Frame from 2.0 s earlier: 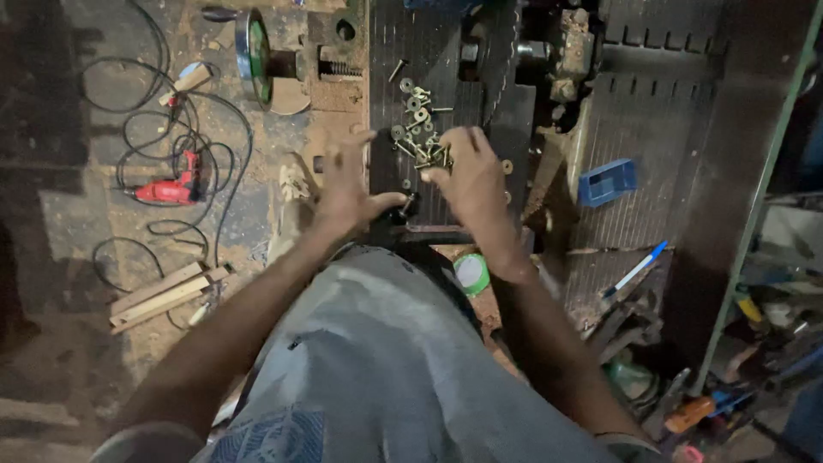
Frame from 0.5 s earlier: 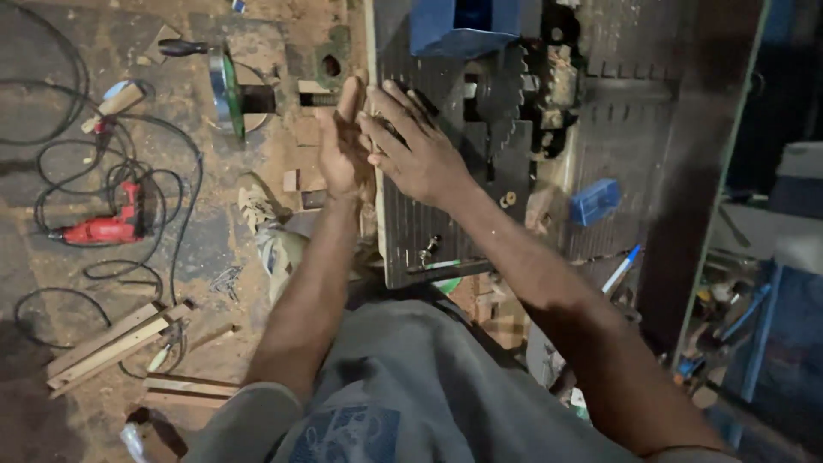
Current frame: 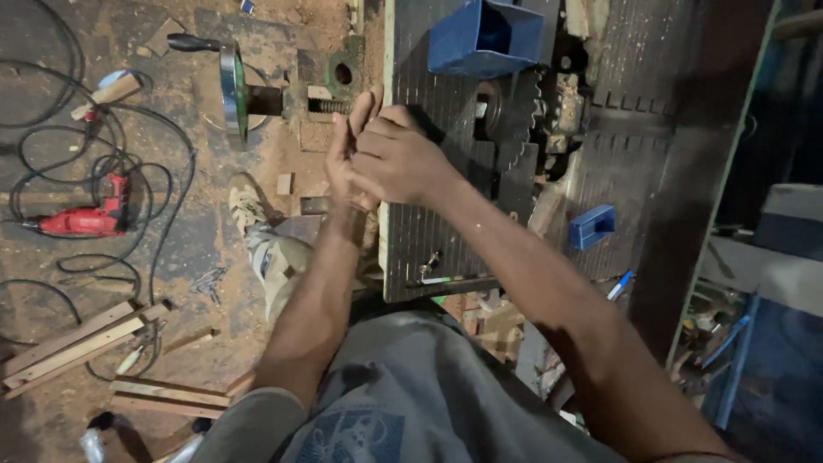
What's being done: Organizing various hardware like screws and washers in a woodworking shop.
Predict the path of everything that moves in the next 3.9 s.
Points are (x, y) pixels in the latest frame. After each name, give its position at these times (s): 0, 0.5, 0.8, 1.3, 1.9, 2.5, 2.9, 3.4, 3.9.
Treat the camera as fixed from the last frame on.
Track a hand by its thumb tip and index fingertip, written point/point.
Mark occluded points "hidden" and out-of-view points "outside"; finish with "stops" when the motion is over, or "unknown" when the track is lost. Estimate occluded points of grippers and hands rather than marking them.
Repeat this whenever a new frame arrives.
bunch of brass screws and washers: hidden hidden hidden (366, 150) (349, 153) outside outside hidden hidden
left hand: (335, 116)/(368, 90) (342, 168)/(357, 103) (333, 123)/(361, 112) (338, 115)/(359, 108) (317, 119)/(338, 111) outside outside outside outside
right hand: (356, 176)/(366, 170) (331, 155)/(335, 147) (335, 156)/(326, 141) (439, 123)/(428, 111) (431, 147)/(421, 134) (480, 212)/(478, 200) (498, 220)/(499, 210) (493, 224)/(494, 213) (496, 226)/(497, 216)

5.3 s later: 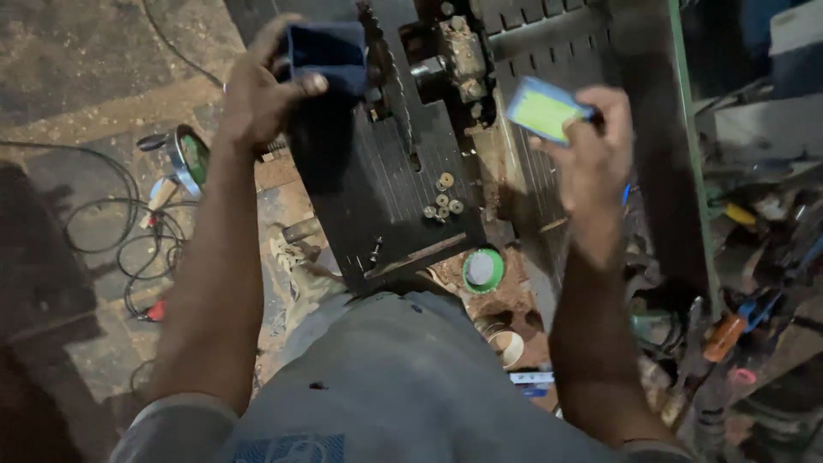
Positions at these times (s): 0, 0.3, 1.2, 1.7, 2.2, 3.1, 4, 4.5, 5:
dark blue plastic box: (327, 59) (301, 78) (317, 76) (321, 72) (117, 325) outside outside outside outside
blue lid with yellow label: (548, 112) (346, 60) hidden hidden hidden outside outside outside hidden
left hand: (328, 91)/(299, 18) (315, 113)/(282, 45) (317, 102)/(299, 55) (279, 341)/(260, 328) outside outside outside unknown
right hand: (559, 130)/(572, 103) (372, 63)/(360, 39) (292, 96)/(293, 53) (302, 77)/(309, 14) (246, 335)/(192, 319) outside outside outside outside

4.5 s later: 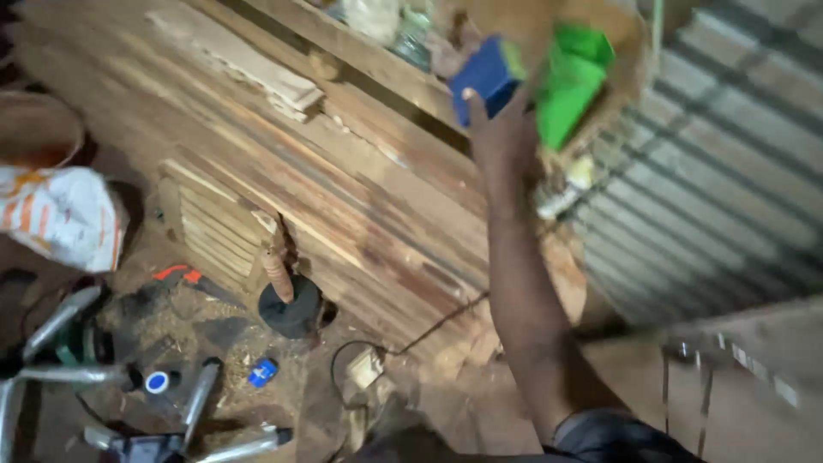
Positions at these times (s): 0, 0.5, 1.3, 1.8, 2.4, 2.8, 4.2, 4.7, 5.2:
dark blue plastic box: (484, 84) (464, 50) hidden hidden hidden hidden hidden hidden hidden
right hand: (470, 98)/(544, 67) outside outside outside outside unknown

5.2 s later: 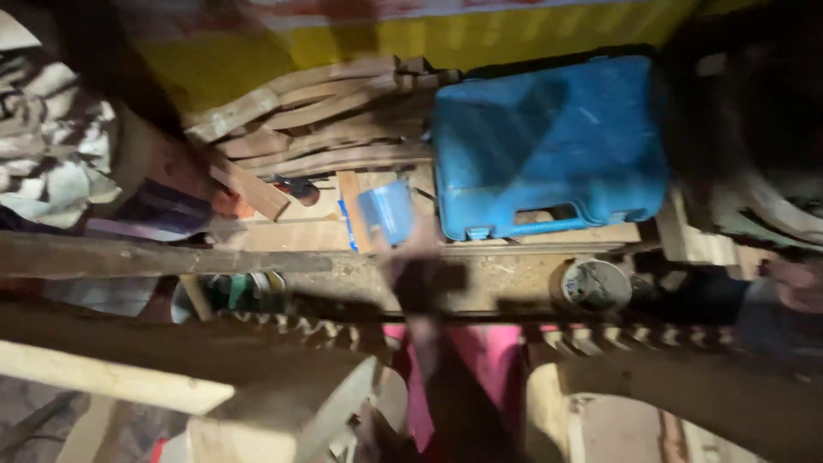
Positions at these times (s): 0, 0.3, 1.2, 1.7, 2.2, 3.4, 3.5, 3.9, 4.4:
light blue plastic box: (387, 213) (410, 260) outside hidden hidden outside outside outside outside
light blue plastic lid: (401, 210) (439, 249) outside outside hidden outside outside outside outside
left hand: outside/(371, 430) (403, 462)/(358, 420) outside outside unknown
right hand: (394, 221)/(421, 202) (405, 268)/(439, 246) outside unknown

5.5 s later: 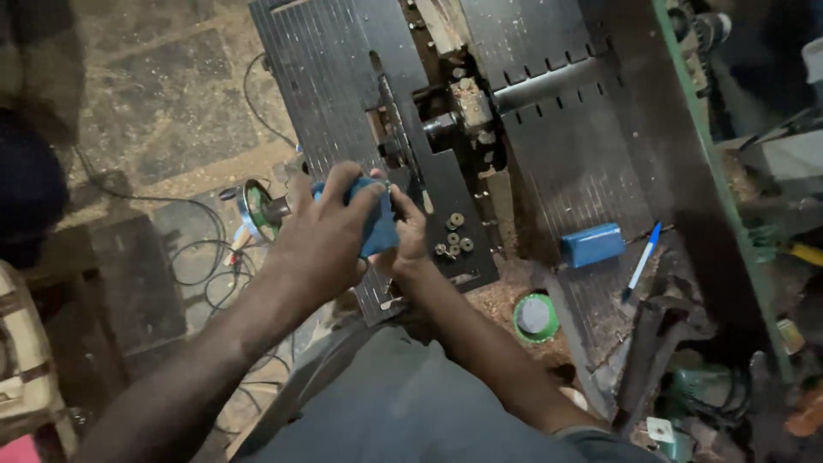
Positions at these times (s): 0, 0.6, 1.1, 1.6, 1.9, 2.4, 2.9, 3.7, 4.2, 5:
light blue plastic box: (364, 216) (334, 183) (339, 91) (342, 106) stops
bunch of silver screws: hidden (377, 217) (400, 214) (346, 203) (365, 209) stops
silver bolt: hidden hidden hidden hidden hidden hidden (381, 235) (322, 297) (323, 294) (345, 289)
silver bolt: hidden hidden hidden hidden hidden hidden hidden hidden (379, 237) (399, 257)
left hand: (348, 266)/(378, 186) (313, 242)/(346, 154) (321, 132)/(305, 55) (322, 223)/(322, 188) (359, 259)/(331, 195) (365, 264)/(332, 195) (340, 269)/(301, 236) (309, 293)/(316, 275) (317, 290)/(323, 273) (345, 294)/(347, 273)
right hand: (398, 190)/(372, 176) (395, 196)/(382, 179) (392, 197)/(391, 187) (330, 200)/(345, 175) (379, 203)/(392, 183) (392, 230)/(391, 222) (385, 238)/(382, 230) (344, 254)/(335, 249) (388, 241)/(378, 234) (408, 257)/(398, 250)

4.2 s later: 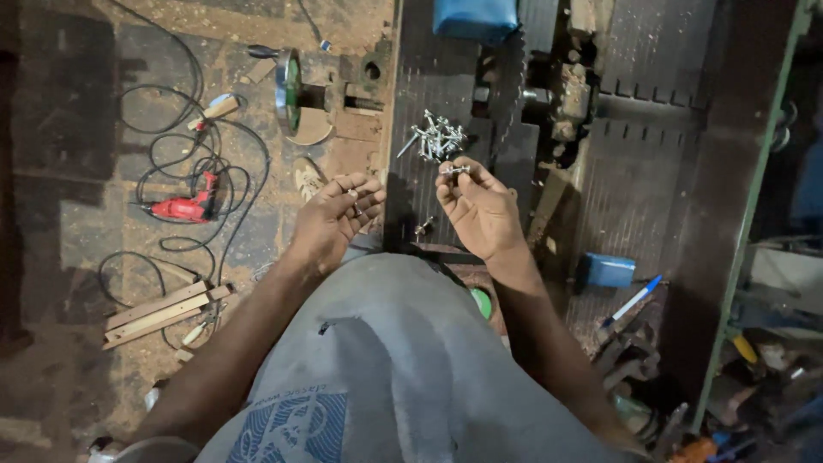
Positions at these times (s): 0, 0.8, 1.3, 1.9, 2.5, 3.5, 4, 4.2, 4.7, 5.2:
silver bolt: (355, 199) (387, 205) (403, 211) (376, 198) (422, 218) hidden hidden hidden (360, 167) (348, 172)
silver bolt: (457, 170) (472, 198) (481, 206) (553, 208) (421, 226) hidden hidden hidden hidden hidden
silver bolt with nuts: hidden hidden hidden hidden hidden (459, 147) (467, 160) (470, 168) (489, 165) (490, 166)
left hand: (352, 192)/(363, 179) (388, 210)/(394, 190) (375, 178)/(415, 187) (380, 203)/(384, 183) (404, 180)/(429, 197) (404, 157)/(396, 152) (410, 161)/(405, 152) (385, 147)/(390, 148) (362, 145)/(377, 138) (350, 151)/(364, 144)
right hand: (464, 178)/(457, 166) (482, 202)/(472, 190) (494, 209)/(479, 195) (565, 208)/(558, 193) (474, 214)/(472, 192) (446, 154)/(462, 128) (463, 167)/(473, 149) (480, 170)/(473, 152) (493, 178)/(486, 148) (494, 174)/(486, 153)

